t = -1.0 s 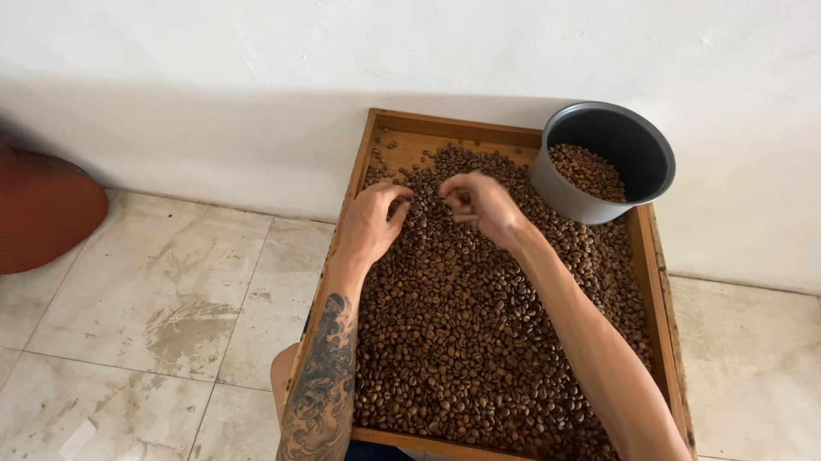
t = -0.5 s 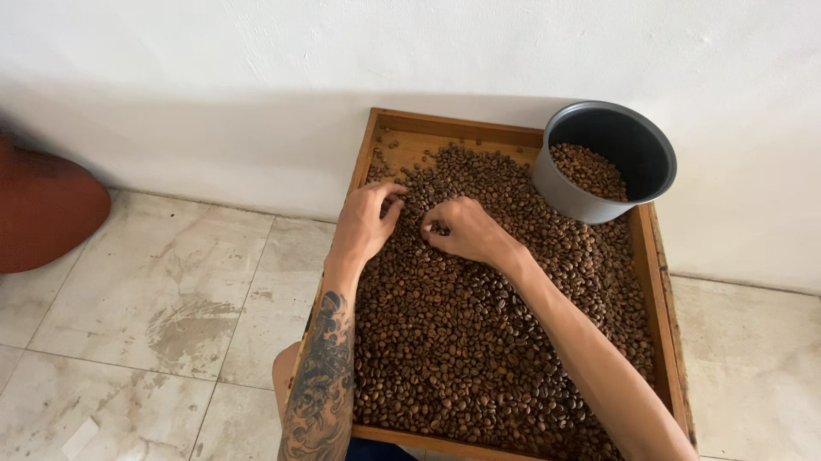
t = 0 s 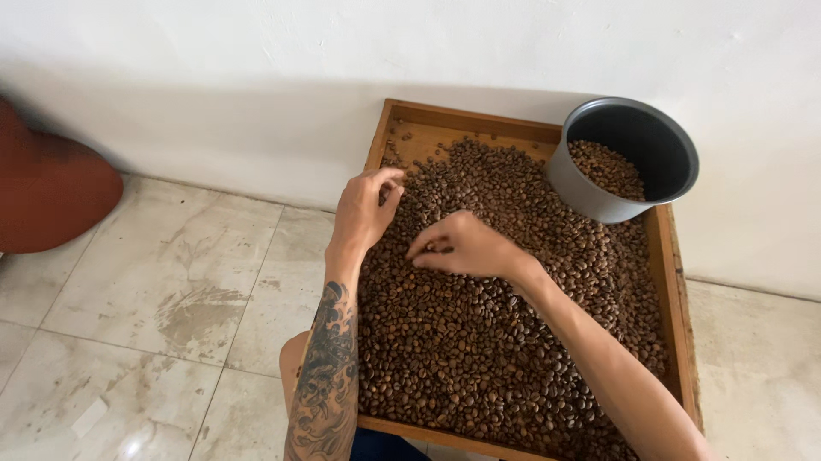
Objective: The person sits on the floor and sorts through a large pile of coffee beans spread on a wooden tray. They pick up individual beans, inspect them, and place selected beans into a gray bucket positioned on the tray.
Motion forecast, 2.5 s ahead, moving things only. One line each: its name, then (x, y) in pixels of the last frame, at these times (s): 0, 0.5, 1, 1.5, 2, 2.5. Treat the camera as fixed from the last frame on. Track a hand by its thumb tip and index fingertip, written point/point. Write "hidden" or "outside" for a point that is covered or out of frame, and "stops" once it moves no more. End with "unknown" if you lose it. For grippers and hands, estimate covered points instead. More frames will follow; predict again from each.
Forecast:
small bunch of roasted coffee beans: (435, 246) (426, 266) (418, 272) (410, 279) (453, 240) hidden
left hand: (399, 186)/(402, 173) (397, 188)/(399, 175) (395, 188)/(397, 173) (395, 188)/(396, 174) (393, 183)/(393, 169) (362, 273)/(365, 260)
right hand: (414, 264)/(406, 257) (416, 277)/(406, 270) (432, 241)/(423, 249) (400, 291)/(387, 284) (439, 225)/(428, 244) (519, 240)/(508, 264)

